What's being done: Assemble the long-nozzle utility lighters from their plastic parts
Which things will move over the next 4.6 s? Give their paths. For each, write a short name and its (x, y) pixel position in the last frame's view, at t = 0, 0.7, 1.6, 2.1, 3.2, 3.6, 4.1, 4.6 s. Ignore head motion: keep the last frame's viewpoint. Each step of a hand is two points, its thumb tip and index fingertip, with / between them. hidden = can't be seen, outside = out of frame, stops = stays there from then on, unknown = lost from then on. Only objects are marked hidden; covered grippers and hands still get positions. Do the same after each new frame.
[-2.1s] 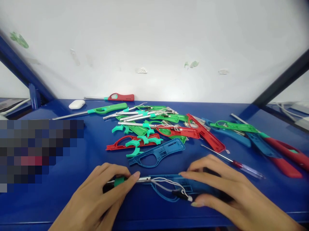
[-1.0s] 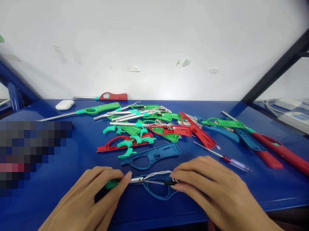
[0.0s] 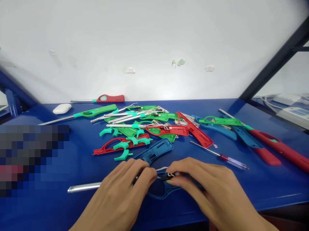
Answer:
metal nozzle tube with green collar and wired igniter: (127, 182) (126, 183) (126, 182) (122, 180) (122, 192) (122, 195) (127, 194) (127, 193)
mint green trigger: (122, 145) (122, 145) (122, 145) (122, 145) (122, 145) (122, 147) (151, 187) (159, 187)
left hand: (142, 179)/(156, 177) (143, 175)/(158, 172) (149, 178)/(162, 171) (124, 189)/(133, 176) unknown
right hand: (173, 181)/(169, 177) (170, 177)/(168, 174) (172, 179)/(169, 177) (175, 186)/(168, 184) (178, 192)/(170, 188) (178, 190)/(171, 187) (180, 188)/(171, 185) (179, 189)/(173, 188)

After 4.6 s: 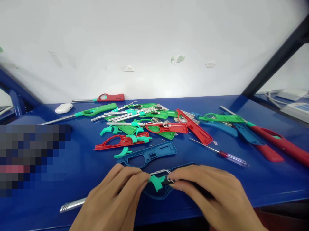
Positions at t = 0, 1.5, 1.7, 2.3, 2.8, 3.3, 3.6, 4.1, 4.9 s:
metal nozzle tube with green collar and wired igniter: (125, 188) (124, 187) (124, 187) (121, 188) (122, 186) (124, 181) (125, 181) (126, 178) (127, 176)
mint green trigger: (156, 182) (163, 194) (163, 194) (161, 192) (162, 191) (159, 188) (158, 187) (159, 185) (159, 184)
left hand: (141, 185)/(151, 179) (142, 185)/(154, 192) (142, 184)/(155, 192) (139, 186)/(154, 187) (137, 187)/(154, 187) (126, 187)/(156, 178) (128, 183)/(152, 179) (130, 185)/(151, 178) (131, 181)/(149, 174)
right hand: (176, 184)/(170, 183) (185, 192)/(178, 202) (185, 189)/(182, 206) (182, 194)/(183, 211) (183, 194)/(179, 207) (179, 193)/(172, 194) (177, 196)/(171, 196) (180, 192)/(171, 193) (177, 192)/(171, 191)

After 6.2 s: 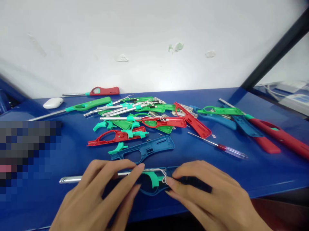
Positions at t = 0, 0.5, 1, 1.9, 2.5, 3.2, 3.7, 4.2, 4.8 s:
metal nozzle tube with green collar and wired igniter: (121, 174) (119, 176) (118, 179) (113, 178) stops
blue lighter housing half: (146, 149) (146, 149) (146, 149) (145, 149) (152, 153) (155, 154) stops
red lighter housing half: (193, 122) (193, 122) (193, 122) (193, 122) (193, 122) (193, 122) (193, 123) (198, 123) (209, 118)
left hand: (144, 188)/(147, 170) (139, 187)/(143, 172) (119, 184)/(139, 177) (93, 153)/(100, 145) (104, 172)/(116, 156) (104, 159)/(114, 152) (128, 122)/(136, 126) (172, 125)/(172, 113) (167, 126)/(166, 115)
right hand: (176, 191)/(168, 188) (171, 194)/(166, 174) (164, 201)/(158, 173) (160, 156)/(158, 142) (173, 161)/(164, 144) (186, 131)/(179, 130) (177, 117)/(174, 109) (178, 118)/(175, 110) (186, 113)/(183, 106)

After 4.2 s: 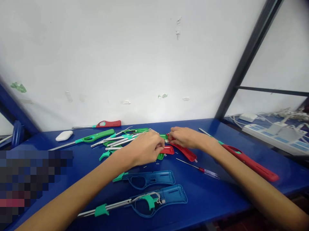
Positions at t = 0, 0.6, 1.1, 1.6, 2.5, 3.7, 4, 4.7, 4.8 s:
clear fuel tank: hidden hidden hidden (175, 128) (169, 135) (204, 154) (197, 143) (159, 141) (157, 140)
red lighter housing half: (184, 150) (189, 147) (193, 151) (189, 143) stops
right hand: (170, 146)/(167, 140) (175, 142)/(173, 136) (170, 146)/(167, 139) (174, 135)/(171, 127) (167, 138)/(168, 140) (196, 159)/(199, 163) (181, 150)/(185, 155) (146, 143)/(144, 151) (147, 143)/(144, 146)

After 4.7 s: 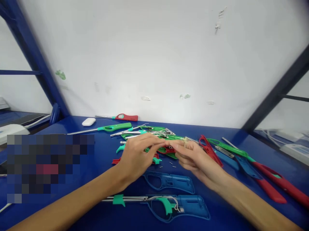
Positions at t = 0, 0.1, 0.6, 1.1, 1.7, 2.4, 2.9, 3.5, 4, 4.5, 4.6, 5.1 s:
blue lighter housing half: (180, 207) (180, 207) (180, 207) (180, 207) (180, 207) (185, 205) (189, 208) (192, 213) (191, 211) (187, 205) (185, 204) (184, 205)
metal nozzle tube with green collar and wired igniter: (133, 200) (133, 200) (133, 200) (133, 200) (133, 200) (113, 198) (110, 198) (128, 199) (128, 197) (124, 200) stops
mint green trigger: (167, 205) (167, 205) (167, 205) (167, 205) (167, 205) (171, 206) hidden hidden hidden (174, 203) stops
clear fuel tank: (184, 142) (181, 140) (169, 144) (167, 147) (170, 147) (195, 197) (190, 202) (191, 201) (190, 199) (192, 194) (187, 193) (186, 194)
left hand: (166, 144)/(164, 135) (163, 141)/(161, 133) (163, 140)/(161, 140) (167, 143)/(151, 139) (168, 144)/(154, 143) (157, 191)/(175, 197) (160, 193)/(170, 198) (174, 205)/(179, 197) (163, 200)/(173, 196) (169, 191)/(177, 192) stops
right hand: (170, 142)/(165, 149) (171, 142)/(165, 144) (169, 148)/(163, 146) (168, 150)/(161, 143) (174, 149)/(165, 144) (208, 201)/(187, 194) (211, 219)/(187, 193) (207, 218)/(189, 192) (207, 215)/(191, 191) (203, 197)/(185, 191) (197, 195)/(181, 191) (193, 194)/(181, 188)

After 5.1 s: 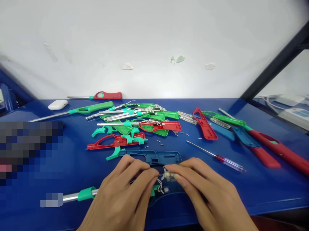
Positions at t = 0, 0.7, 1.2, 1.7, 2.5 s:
mint green trigger: (154, 190) (154, 190) (154, 190) (155, 190) (149, 185)
clear fuel tank: (170, 176) (168, 177) (172, 177) (175, 178) (172, 182)
left hand: (150, 175)/(162, 177) (143, 178)/(159, 179) (149, 181)/(158, 172) (154, 189)/(161, 179) (143, 188)/(165, 189)
right hand: (179, 176)/(165, 170) (178, 179)/(158, 172) (177, 177)/(165, 171) (182, 177)/(169, 181) (181, 182)/(166, 183)

